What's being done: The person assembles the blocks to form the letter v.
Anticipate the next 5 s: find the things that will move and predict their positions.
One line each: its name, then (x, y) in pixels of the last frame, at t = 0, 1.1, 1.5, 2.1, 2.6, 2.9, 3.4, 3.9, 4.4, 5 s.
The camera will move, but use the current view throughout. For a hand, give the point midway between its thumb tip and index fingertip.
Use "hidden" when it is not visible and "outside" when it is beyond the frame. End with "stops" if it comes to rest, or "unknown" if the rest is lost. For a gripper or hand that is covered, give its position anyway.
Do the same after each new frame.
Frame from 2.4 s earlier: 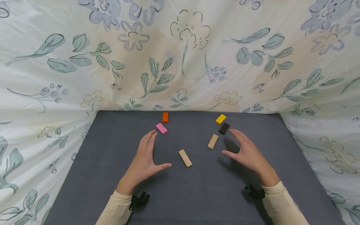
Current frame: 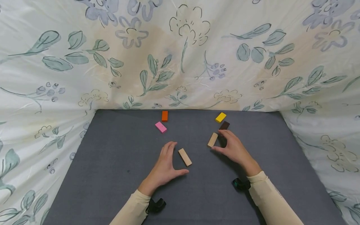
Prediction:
light wooden block: (213, 140) (213, 140) (213, 140) (212, 140) (212, 141) (212, 141) (211, 143) (210, 145) (207, 148) (203, 152)
right hand: (217, 140) (215, 141) (215, 141) (216, 141) (215, 141) (215, 141) (214, 143) (212, 146) (210, 149) (206, 153)

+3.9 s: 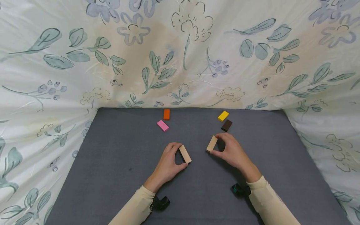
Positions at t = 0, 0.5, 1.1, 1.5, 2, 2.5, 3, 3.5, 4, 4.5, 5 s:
light wooden block: (212, 144) (210, 147) (206, 150) (203, 154) (200, 155) stops
right hand: (215, 144) (212, 148) (208, 152) (205, 155) (202, 156) stops

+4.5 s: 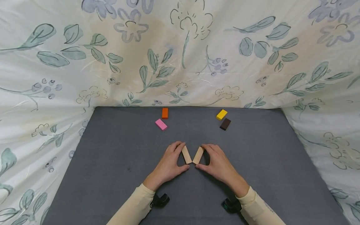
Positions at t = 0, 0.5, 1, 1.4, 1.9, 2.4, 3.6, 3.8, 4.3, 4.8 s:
left hand: (189, 156) (200, 172) (200, 177) stops
right hand: (200, 157) (205, 155) (206, 154) (206, 154) (220, 138) (231, 127) (230, 123) stops

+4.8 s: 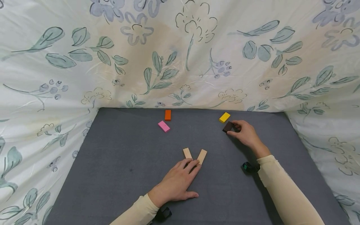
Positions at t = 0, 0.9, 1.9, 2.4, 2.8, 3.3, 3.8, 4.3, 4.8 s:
dark brown block: (228, 127) (227, 128) (224, 130) (223, 131) (221, 133) (219, 134) (217, 135) (216, 136) (213, 137)
right hand: (232, 127) (231, 128) (228, 131) (227, 132) (225, 133) (224, 135) (222, 136) (220, 137) (218, 138)

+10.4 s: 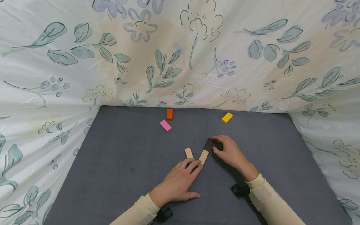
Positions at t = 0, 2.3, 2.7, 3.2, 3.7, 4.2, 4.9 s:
right hand: (214, 143) (224, 130) (226, 128) (227, 126) (230, 124) (231, 123) (232, 121)

